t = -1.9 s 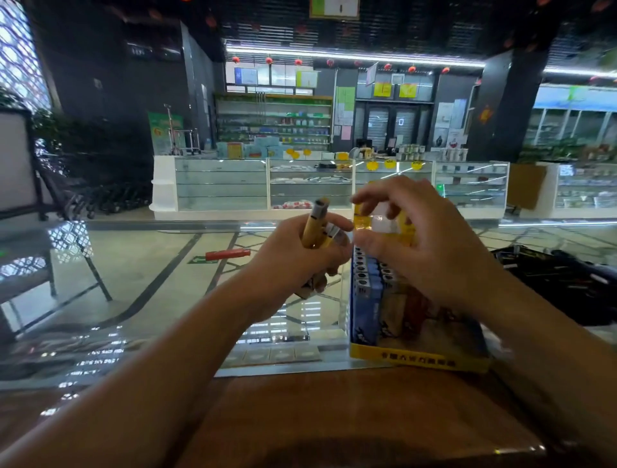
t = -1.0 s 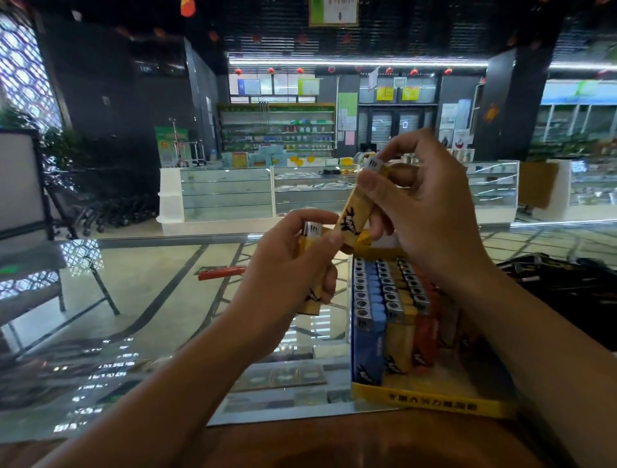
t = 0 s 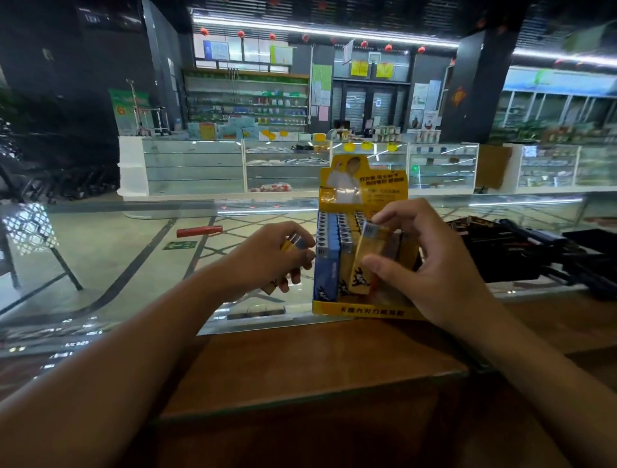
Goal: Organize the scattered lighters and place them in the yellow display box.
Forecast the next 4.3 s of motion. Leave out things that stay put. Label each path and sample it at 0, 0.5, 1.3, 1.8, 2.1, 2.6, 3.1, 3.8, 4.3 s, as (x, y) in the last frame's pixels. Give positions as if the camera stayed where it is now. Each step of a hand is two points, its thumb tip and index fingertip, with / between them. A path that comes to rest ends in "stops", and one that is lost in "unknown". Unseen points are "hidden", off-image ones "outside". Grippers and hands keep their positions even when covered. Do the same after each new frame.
tan lighter: (366, 259) (351, 272) stops
tan lighter: (283, 259) (281, 235) (273, 204) (318, 168) (321, 170) (345, 183) (343, 206) hidden hidden
yellow lighter: hidden hidden hidden (283, 205) (286, 206) (278, 223) (274, 218) (269, 216) (296, 199)
left hand: (313, 251)/(315, 246) (307, 234)/(309, 228) (282, 160)/(305, 203) (315, 202)/(320, 204) (323, 202)/(327, 202) (306, 222)/(303, 218) (302, 218)/(304, 222) (276, 197)/(290, 191) (301, 180)/(309, 183)
right hand: (364, 258)/(376, 217) (348, 269)/(352, 245) (278, 178)/(275, 176) (331, 156)/(330, 149) (331, 156)/(325, 134) (356, 173)/(361, 157) (346, 202)/(343, 190) (357, 153)/(357, 139) (311, 175)/(313, 158)

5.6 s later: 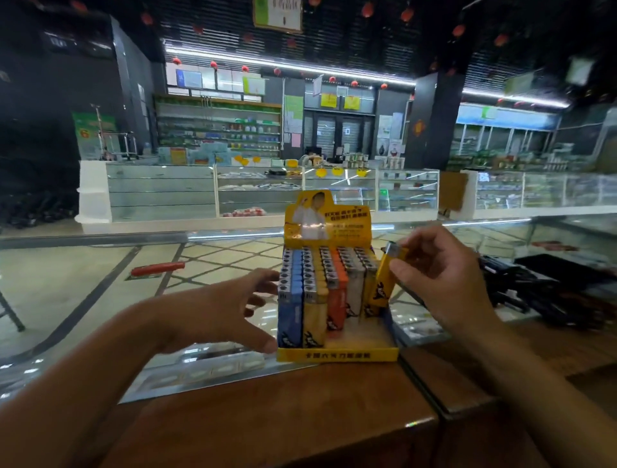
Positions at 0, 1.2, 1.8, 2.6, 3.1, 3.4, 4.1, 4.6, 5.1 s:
yellow lighter: (385, 276) hidden hidden hidden hidden hidden hidden (380, 298) hidden
red-orange lighter: (158, 268) (158, 268) (184, 266) (383, 235) (402, 294) (388, 303) (340, 312) (337, 312) hidden
yellow display box: (333, 288) (333, 288) (333, 288) (333, 288) (333, 288) (333, 288) (333, 288) (341, 289) (347, 237)
left hand: (280, 350)/(291, 277) (177, 263)/(171, 247) (173, 275)/(179, 265) (331, 283)/(301, 217) (312, 364)/(287, 267) (311, 363)/(288, 279) (306, 356)/(292, 285) (316, 364)/(305, 307) (347, 318)/(300, 253)
right hand: (389, 263)/(400, 250) (284, 261)/(280, 245) (296, 253)/(280, 256) (351, 243)/(363, 196) (394, 282)/(394, 253) (380, 289)/(376, 257) (346, 311)/(334, 262) (372, 357)/(376, 266) (366, 329)/(376, 265)

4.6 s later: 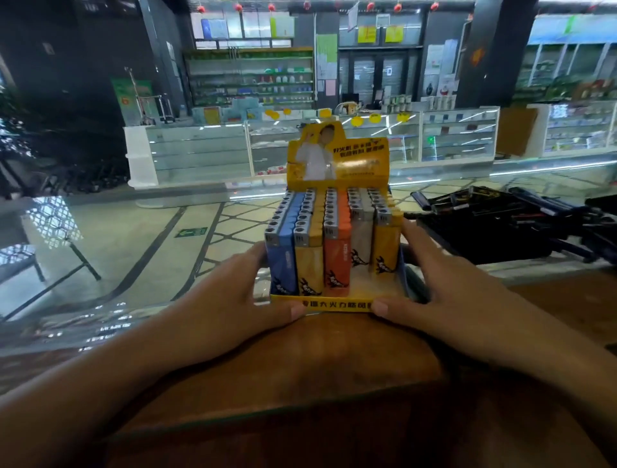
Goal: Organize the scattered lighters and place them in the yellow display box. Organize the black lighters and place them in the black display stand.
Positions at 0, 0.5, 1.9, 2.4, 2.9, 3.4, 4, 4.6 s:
yellow display box: (337, 232) (339, 199) (2, 278) outside outside stops
black grid display stand: (482, 236) (482, 236) (482, 236) (482, 236) (482, 236) (482, 236) (482, 236) (459, 253)
left hand: (309, 312)/(303, 253) (339, 262)/(293, 193) outside outside (154, 296)/(132, 266) (419, 229)/(395, 216) (532, 230)/(465, 210) (505, 252)/(450, 222)
right hand: (373, 307)/(384, 205) (365, 275)/(388, 206) (47, 322)/(49, 258) (9, 298)/(16, 247) (207, 266)/(223, 237) (466, 245)/(485, 213) (594, 208)/(567, 194) (558, 223)/(529, 203)

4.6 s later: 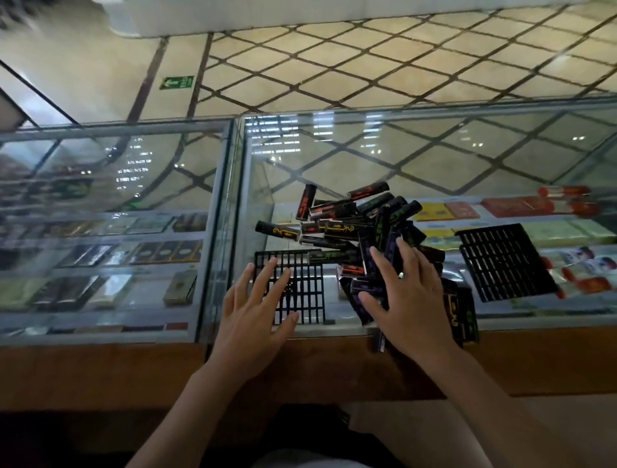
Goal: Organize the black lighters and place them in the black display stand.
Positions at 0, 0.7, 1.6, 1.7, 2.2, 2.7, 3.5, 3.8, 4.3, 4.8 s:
large pile of black lighters: (362, 236) (362, 241) (346, 209) (340, 207) (292, 193) (221, 205) (71, 257) (42, 263) (45, 260) (39, 265)
small bunch of black lighters: hidden hidden (373, 181) (365, 176) (321, 143) stops
left hand: (298, 314)/(284, 266) (341, 263)/(328, 208) (337, 221)/(331, 183) (330, 214)/(325, 179) (283, 209)/(274, 172) (210, 218)/(197, 188) (62, 276)/(45, 249) (35, 284)/(17, 259) (43, 288)/(9, 267) (48, 290)/(17, 272)
right hand: (363, 289)/(375, 247) (367, 309)/(400, 264) (351, 233)/(367, 199) (347, 227)/(360, 193) (304, 212)/(306, 177) (235, 217)/(226, 182) (87, 275)/(78, 236) (51, 275)/(46, 243) (118, 318)/(124, 263) (75, 298)/(79, 249)

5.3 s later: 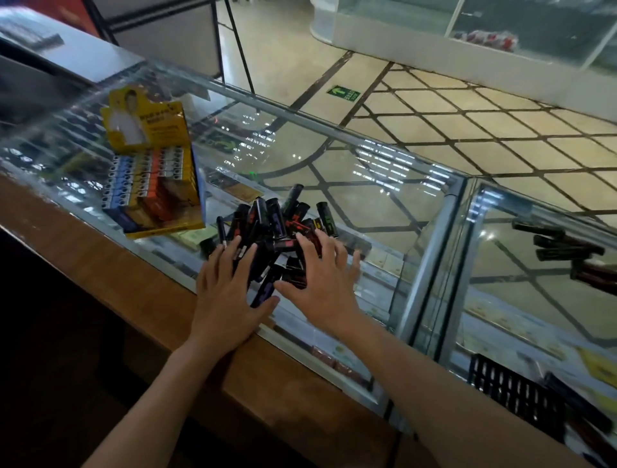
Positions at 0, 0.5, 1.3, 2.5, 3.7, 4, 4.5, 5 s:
large pile of black lighters: (272, 239) (274, 248) (269, 253) (258, 252) stops
small bunch of black lighters: (569, 253) (569, 253) (569, 253) (569, 253) (398, 256) (350, 251) (338, 254) (327, 249)
left hand: (278, 293)/(251, 246) (282, 291)/(252, 242) (264, 272)/(249, 240) (529, 282)/(531, 238) (392, 263)/(405, 235) (347, 274)/(351, 237) (381, 283)/(380, 262) (437, 312)/(430, 275)
right hand: (276, 279)/(299, 234) (265, 196)/(273, 180) (306, 264)/(309, 239) (587, 286)/(605, 256) (417, 258)/(408, 238) (364, 251)/(354, 234) (480, 304)/(470, 287) (578, 402)/(578, 371)

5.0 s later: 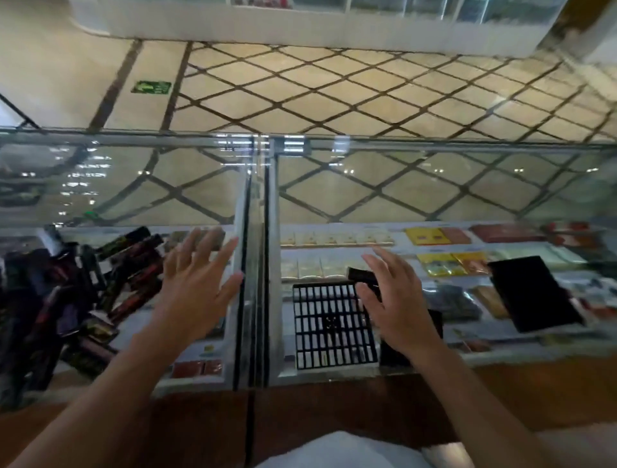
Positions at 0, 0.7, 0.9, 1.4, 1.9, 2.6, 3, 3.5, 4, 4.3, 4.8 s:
bunch of black lighters with red and purple print: (400, 323) (381, 299) (354, 285) (252, 275) (178, 270) stops
black grid display stand: (334, 324) (326, 324) (304, 326) (223, 345) (158, 389) (205, 367) (198, 363) (175, 364) (176, 372) (179, 382) (191, 378)
left hand: (241, 272)/(235, 240) (344, 330)/(339, 288) (322, 334)/(317, 291) (238, 350)/(234, 308) (176, 390)/(180, 350) (178, 370)/(183, 343) (158, 360)/(166, 340) (180, 372)/(177, 325) (174, 372)/(171, 317) (172, 380)/(173, 314) (182, 355)/(183, 319)
right hand: (361, 281)/(364, 256) (377, 302)/(379, 265) (353, 285)/(348, 257) (250, 281)/(241, 255) (167, 278)/(169, 252) (228, 303)/(220, 281) (221, 315)/(207, 297) (202, 340)/(206, 301) (196, 336)/(210, 294) (190, 353)/(198, 302) (200, 335)/(198, 310)

